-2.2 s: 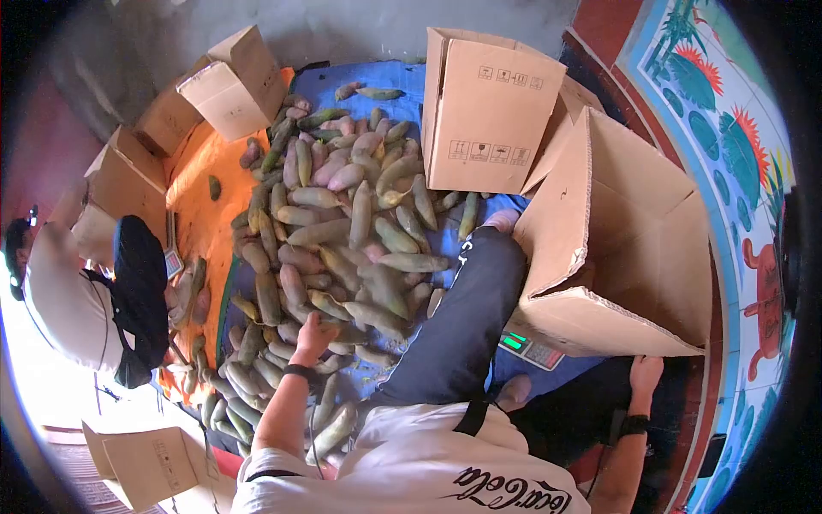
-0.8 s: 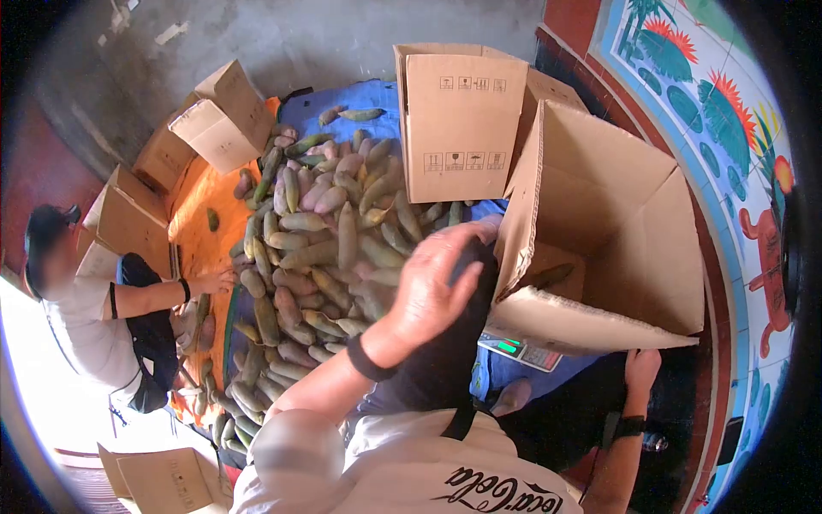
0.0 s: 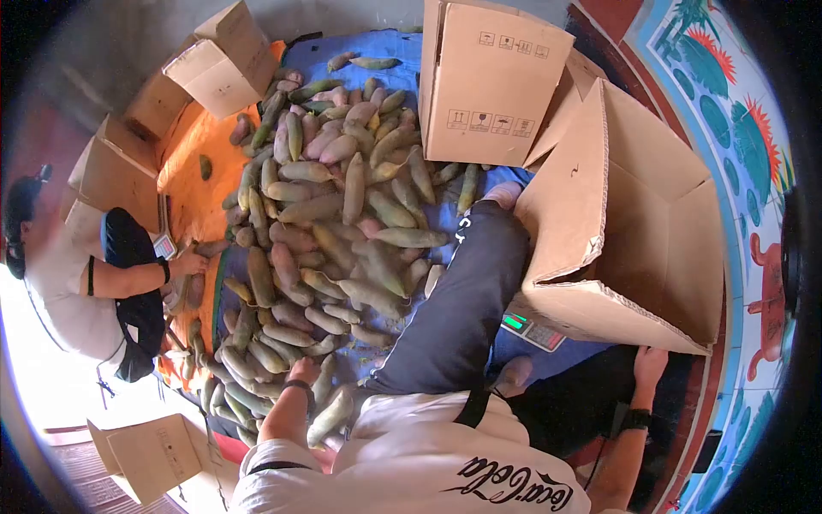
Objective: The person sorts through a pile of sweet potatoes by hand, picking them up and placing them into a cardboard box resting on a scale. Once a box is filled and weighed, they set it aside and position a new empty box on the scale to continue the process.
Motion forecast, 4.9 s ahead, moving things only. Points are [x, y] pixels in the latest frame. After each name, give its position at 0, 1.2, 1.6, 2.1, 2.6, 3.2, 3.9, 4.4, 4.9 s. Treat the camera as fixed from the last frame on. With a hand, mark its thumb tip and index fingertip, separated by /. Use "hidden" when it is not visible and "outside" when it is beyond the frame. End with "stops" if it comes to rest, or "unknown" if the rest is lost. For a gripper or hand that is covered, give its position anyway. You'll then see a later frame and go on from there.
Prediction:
grey-green sweet potato: [324, 378] [345, 343] [391, 236] [641, 223] hidden hidden hidden hidden hidden
left hand: [320, 370]/[314, 367] [340, 364]/[342, 359] [383, 266]/[380, 251] [601, 275]/[613, 196] [345, 331]/[343, 323] [351, 395]/[352, 386] [352, 395]/[353, 388] [336, 386]/[330, 378] [343, 311]/[332, 304]

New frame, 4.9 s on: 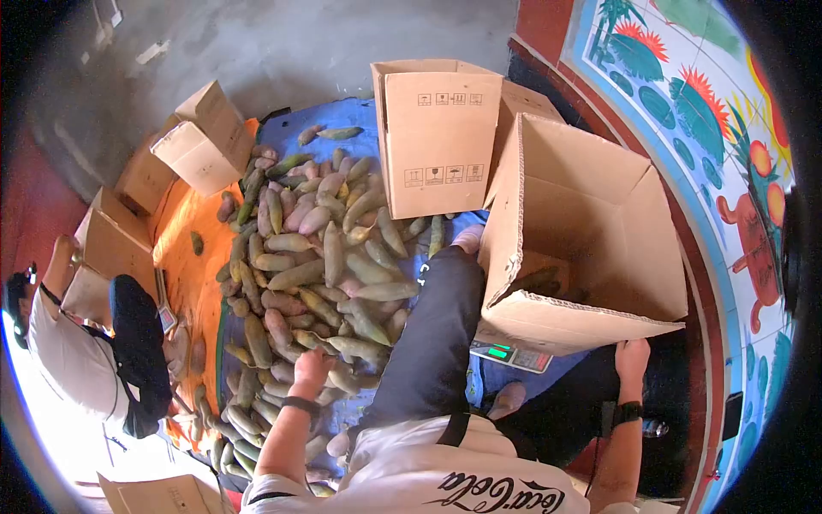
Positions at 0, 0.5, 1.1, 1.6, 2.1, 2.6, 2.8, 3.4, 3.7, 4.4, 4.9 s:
long olive-green sweet potato: [340, 377] [351, 299] [443, 180] [576, 283] [557, 273] stops
left hand: [333, 362]/[322, 357] [319, 294]/[314, 289] [355, 238]/[351, 203] [545, 309]/[513, 224] [518, 326]/[515, 292] [508, 320]/[507, 296] [511, 314]/[512, 288] [499, 297]/[499, 262] [400, 276]/[395, 255] [334, 374]/[327, 362] [364, 340]/[358, 316]
right hand: [624, 338]/[628, 334] [627, 337]/[629, 338] [627, 336]/[629, 336] [625, 340]/[629, 340] [651, 332]/[650, 325] [661, 319]/[672, 302] [658, 331]/[670, 329] [651, 320]/[664, 310] [662, 338]/[686, 319] [640, 346]/[656, 333] [646, 358]/[661, 346]

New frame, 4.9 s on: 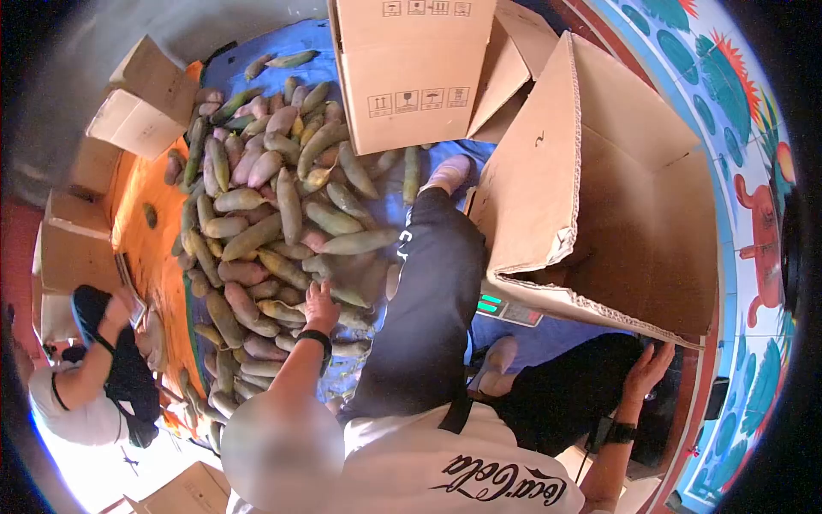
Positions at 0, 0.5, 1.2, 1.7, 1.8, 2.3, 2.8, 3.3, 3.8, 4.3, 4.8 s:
short green sweet potato: hidden hidden [326, 292] [294, 241] [290, 232] [264, 203] [547, 158] hidden hidden hidden hidden
left hand: [336, 306]/[327, 279] [343, 282]/[344, 276] [338, 313]/[314, 299] [324, 273]/[289, 253] [322, 269]/[285, 247] [336, 272]/[260, 223] [629, 275]/[665, 191] [365, 317]/[315, 253] [316, 362]/[279, 310] [324, 332]/[292, 288] [329, 294]/[309, 261]

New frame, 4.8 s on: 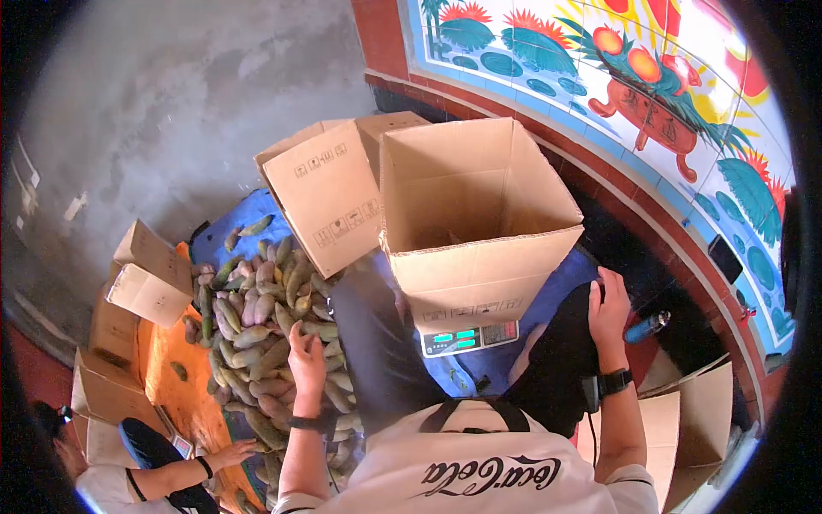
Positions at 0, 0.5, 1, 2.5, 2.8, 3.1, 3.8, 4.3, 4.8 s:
long grey-green sweet potato: [341, 336] [341, 336] [341, 336] [341, 336] [356, 353] [359, 341] [324, 278] [375, 185] [434, 236]
left hand: [314, 341]/[296, 322] [317, 355]/[301, 341] [336, 364]/[323, 354] [340, 354]/[328, 344] [345, 374]/[337, 365] [351, 369]/[344, 360] [313, 297]/[307, 307] [349, 210]/[336, 196] [411, 219]/[401, 201]
right hand: [597, 284]/[603, 270] [579, 286]/[584, 274] [583, 297]/[587, 285] [583, 325]/[591, 313] [575, 324]/[584, 312] [575, 320]/[582, 301] [587, 313]/[591, 300] stops

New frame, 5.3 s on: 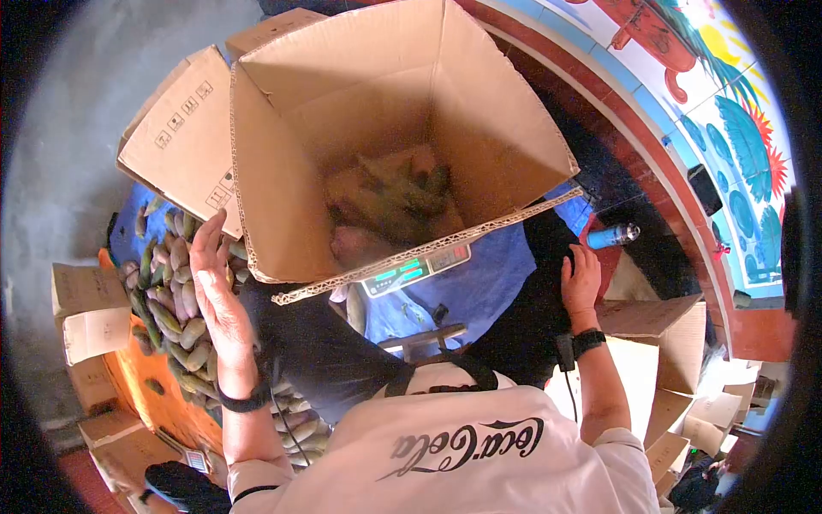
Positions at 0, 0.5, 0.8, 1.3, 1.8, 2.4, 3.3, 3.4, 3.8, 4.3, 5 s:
oval grey-green sweet potato: hidden hidden hidden hidden hidden hidden [299, 318] [299, 318] [299, 318] [325, 315] [287, 301]
left hand: [200, 270]/[209, 217] [215, 277]/[215, 240] [229, 278]/[225, 241] [240, 274]/[231, 237] [234, 277]/[231, 243] [210, 291]/[216, 270] [310, 362]/[306, 362] [317, 363]/[313, 361] [330, 343]/[321, 339] [334, 337]/[325, 331] [290, 315]/[286, 313]
right hand: [567, 258]/[574, 245] [566, 258]/[573, 245] [566, 258]/[572, 245] [569, 259]/[576, 246] [570, 261]/[577, 249] [570, 263]/[577, 251] [563, 260]/[569, 247] [565, 260]/[569, 247] [566, 262]/[571, 248] [547, 277]/[564, 253] [563, 263]/[567, 248]

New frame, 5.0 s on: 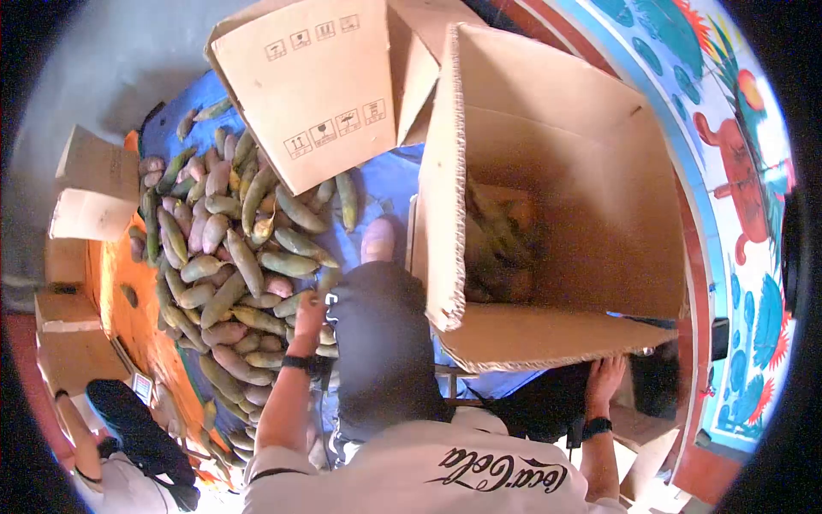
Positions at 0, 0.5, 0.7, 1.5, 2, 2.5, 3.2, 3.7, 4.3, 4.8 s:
oval grey-green sweet potato: [326, 285] [456, 212] [543, 282] hidden hidden hidden hidden hidden hidden hidden
small olive-green sweet potato: [290, 305] [290, 305] [290, 305] [290, 305] [290, 305] [290, 305] [290, 305] [270, 300] [289, 304] [289, 304]
left hand: [325, 301]/[319, 296] [440, 292]/[415, 219] [507, 288]/[529, 236] [295, 290]/[298, 286] [316, 331]/[317, 326] [323, 368]/[313, 359] [316, 373]/[304, 367] [274, 328]/[260, 318] [341, 345]/[340, 340] [338, 343]/[335, 338]

